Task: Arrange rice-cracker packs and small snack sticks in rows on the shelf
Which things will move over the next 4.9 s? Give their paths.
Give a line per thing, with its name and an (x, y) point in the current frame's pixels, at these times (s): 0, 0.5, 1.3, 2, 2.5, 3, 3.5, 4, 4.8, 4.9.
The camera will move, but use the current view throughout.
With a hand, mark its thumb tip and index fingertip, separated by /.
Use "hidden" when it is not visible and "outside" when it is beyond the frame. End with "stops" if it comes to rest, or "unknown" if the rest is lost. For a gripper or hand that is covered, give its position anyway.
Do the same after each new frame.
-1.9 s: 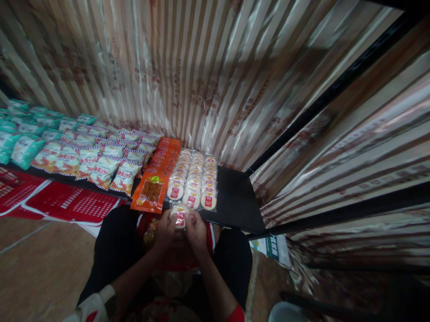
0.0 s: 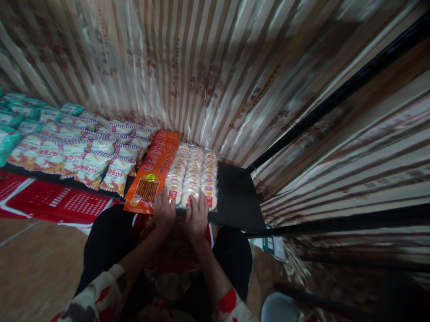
left hand: (173, 199)/(167, 188) (174, 199)/(174, 189) (181, 192)/(177, 179) (182, 187)/(178, 176) stops
right hand: (191, 206)/(191, 196) (191, 205)/(190, 195) (191, 205)/(190, 196) (192, 204)/(191, 196) (194, 199)/(191, 196) (189, 185)/(192, 177) (188, 183)/(190, 175) (187, 182)/(190, 174) (193, 184)/(193, 175) (197, 185)/(196, 176)

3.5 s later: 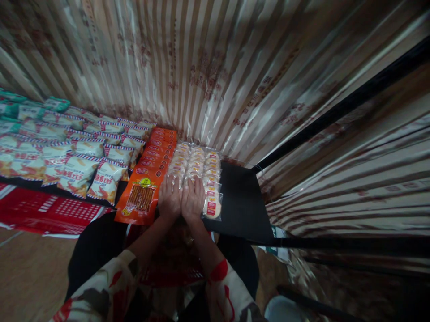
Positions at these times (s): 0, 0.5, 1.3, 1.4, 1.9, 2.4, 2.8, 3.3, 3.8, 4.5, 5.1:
left hand: (180, 189)/(178, 177) (180, 189)/(179, 176) (180, 190)/(176, 178) (180, 190)/(177, 178) (194, 205)/(192, 189) (192, 205)/(191, 189) (192, 199)/(192, 184) (203, 175)/(201, 162) (204, 166)/(202, 155) (203, 166)/(203, 156) (193, 161)/(192, 152)
right hand: (187, 188)/(189, 179) (186, 187)/(189, 178) (192, 190)/(192, 179) (196, 191)/(196, 180) (213, 202)/(217, 193) (211, 201)/(215, 191) (212, 190)/(215, 180) (211, 172)/(213, 164) (209, 165)/(212, 157) (207, 164)/(206, 158) (200, 161)/(201, 153)

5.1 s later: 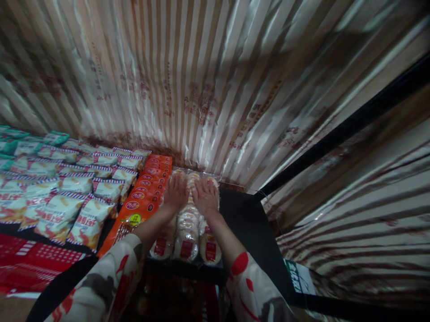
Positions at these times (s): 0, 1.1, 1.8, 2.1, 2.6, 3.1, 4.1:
left hand: (187, 191)/(186, 179) (177, 209)/(176, 194) (175, 234)/(174, 216) (177, 235)/(175, 216) (177, 235)/(175, 216) (177, 235)/(175, 217) (176, 251)/(175, 230)
right hand: (194, 190)/(196, 181) (206, 215)/(209, 201) (198, 238)/(203, 222) (196, 236)/(202, 219) (195, 236)/(201, 220) (196, 236)/(200, 220) (198, 245)/(205, 226)

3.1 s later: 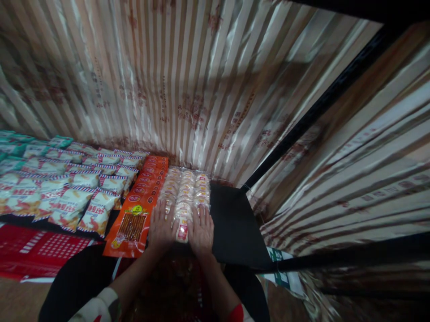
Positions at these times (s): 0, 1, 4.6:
left hand: (175, 220)/(173, 205) (174, 231)/(173, 215) unknown
right hand: (190, 221)/(194, 208) (193, 226)/(198, 212) (165, 280)/(162, 270)

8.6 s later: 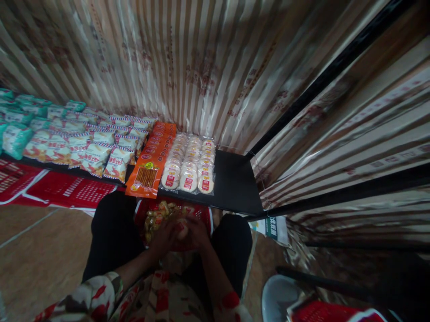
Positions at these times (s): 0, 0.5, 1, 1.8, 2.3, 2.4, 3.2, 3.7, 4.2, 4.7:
round rice-cracker pack with red label: (181, 228) (179, 233) (177, 223) (178, 217) (179, 212) (180, 211) (185, 201) (199, 195) (208, 191) (207, 189)
left hand: (178, 230)/(180, 219) (177, 230)/(177, 226) (172, 222)/(172, 223) (171, 217)/(170, 218) (171, 213)/(172, 210) (172, 213)/(172, 210) (177, 201)/(178, 197) (188, 199)/(191, 192) (198, 199)/(200, 189) (197, 200)/(201, 190)

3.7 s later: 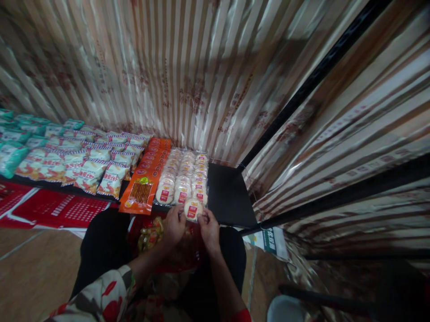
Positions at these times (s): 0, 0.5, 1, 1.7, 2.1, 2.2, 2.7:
round rice-cracker pack with red label: (193, 209) (202, 204) (200, 203) (200, 199) stops
left hand: (182, 214)/(184, 206) (192, 213)/(194, 203) (191, 214)/(195, 203) (194, 217)/(199, 208) (191, 219)/(197, 209) stops
right hand: (199, 214)/(199, 208) (208, 209)/(208, 205) (209, 207)/(207, 204) (202, 205)/(200, 194) (200, 204)/(199, 193) stops

